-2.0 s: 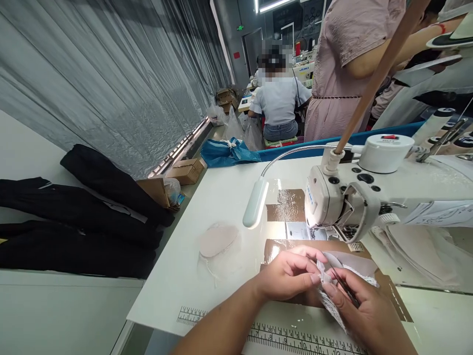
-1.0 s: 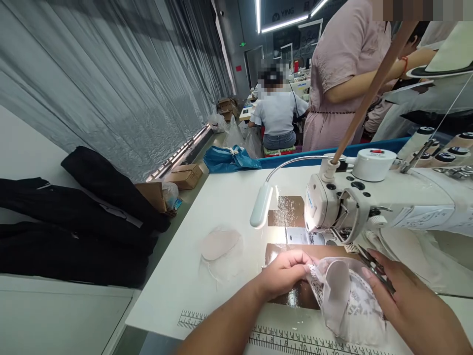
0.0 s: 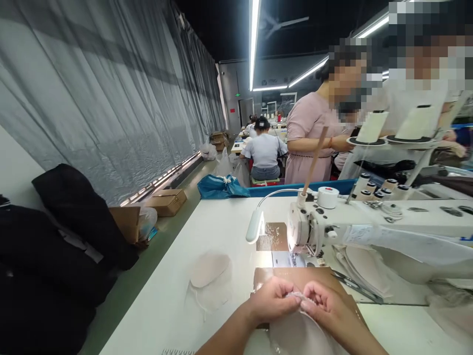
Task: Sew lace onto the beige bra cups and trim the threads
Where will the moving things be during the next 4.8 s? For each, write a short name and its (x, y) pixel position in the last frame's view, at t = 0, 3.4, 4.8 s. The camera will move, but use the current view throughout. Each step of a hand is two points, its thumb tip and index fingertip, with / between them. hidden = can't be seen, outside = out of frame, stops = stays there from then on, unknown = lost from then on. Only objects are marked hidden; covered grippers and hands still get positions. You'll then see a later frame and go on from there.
beige bra cup with white lace: (296, 328) (289, 283) (282, 267)
left hand: (306, 299)/(296, 309) (290, 296)/(297, 277) (293, 275)/(296, 266)
right hand: (300, 299)/(308, 307) (316, 299)/(331, 318) (315, 284)/(298, 273)

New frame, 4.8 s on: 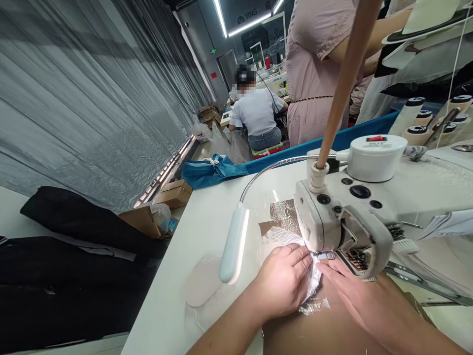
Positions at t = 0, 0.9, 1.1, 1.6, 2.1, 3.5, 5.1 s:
beige bra cup with white lace: (297, 264) (296, 264) (296, 264) (296, 262) (294, 261) (292, 260) (294, 248)
left hand: (314, 279)/(317, 262) (314, 301)/(318, 296) (317, 299)/(316, 292) (313, 293)/(309, 295) (313, 289)/(306, 295) (323, 297)/(320, 293) (316, 278)/(317, 269)
right hand: (347, 280)/(321, 265) (354, 315)/(325, 310) (352, 310)/(325, 306) (353, 306)/(321, 298) (347, 302)/(322, 295) (349, 300)/(320, 285) (349, 282)/(319, 266)

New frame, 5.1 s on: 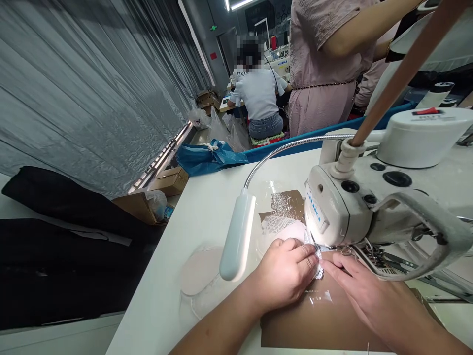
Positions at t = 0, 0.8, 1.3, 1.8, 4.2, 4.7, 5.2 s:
beige bra cup with white lace: (296, 240) (293, 238) (293, 236) (293, 235) (292, 235) (292, 234) (287, 230)
left hand: (319, 271)/(320, 261) (316, 272)/(317, 264) (314, 270)/(314, 264) (313, 272)/(318, 261) (321, 284)/(322, 269) (320, 280)/(324, 268) (317, 275)/(322, 256)

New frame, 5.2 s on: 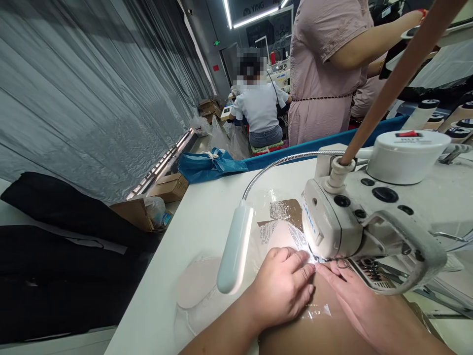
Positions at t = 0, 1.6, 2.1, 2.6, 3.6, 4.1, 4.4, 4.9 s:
beige bra cup with white lace: (285, 241) (267, 254) (262, 233) stops
beige bra cup with white lace: (197, 285) (197, 285) outside (326, 336) (327, 327) (330, 330) (320, 323) (304, 302)
left hand: (316, 288)/(321, 267) (268, 252)/(252, 221) outside/(259, 353) (318, 307)/(292, 289) (304, 277)/(305, 279) (327, 305)/(326, 284) (321, 302)/(319, 267) (308, 286)/(314, 266)

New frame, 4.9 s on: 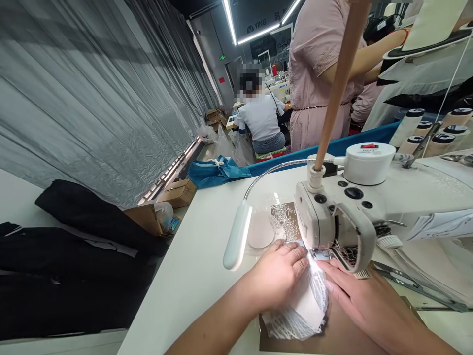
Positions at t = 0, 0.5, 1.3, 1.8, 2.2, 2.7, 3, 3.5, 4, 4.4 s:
beige bra cup with white lace: (302, 296) (301, 295) (301, 291) (302, 290) (299, 284) (299, 282) (299, 282) (297, 281) (298, 282) (302, 287)
left hand: (304, 280)/(311, 263) (319, 306)/(315, 278) (316, 304)/(321, 280) (308, 295)/(317, 271) (304, 286)/(312, 263) (306, 293)/(317, 278) (300, 291)/(308, 284) (303, 287)/(303, 287) (307, 285)/(317, 272) (308, 287)/(317, 266)
right hand: (331, 278)/(330, 280) (341, 283)/(323, 279) (341, 286)/(319, 271) (346, 286)/(319, 272) unknown

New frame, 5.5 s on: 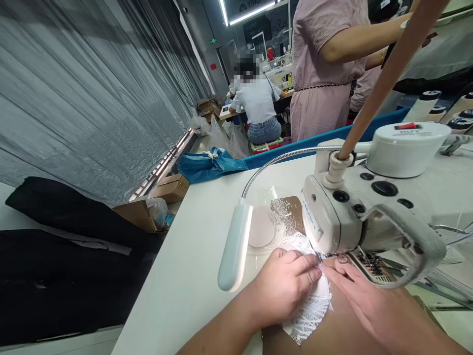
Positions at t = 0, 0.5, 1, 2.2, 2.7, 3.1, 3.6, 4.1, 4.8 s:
beige bra cup with white lace: (307, 288) (305, 280) (299, 268) (297, 263) (298, 260) (298, 258) (296, 249) stops
left hand: (315, 287)/(324, 273) (311, 279)/(321, 262) (308, 272)/(312, 257) (309, 286)/(301, 289) (314, 293)/(315, 278) (316, 296)/(322, 274) (317, 289)/(319, 261) (313, 296)/(319, 279) (317, 302)/(322, 289)

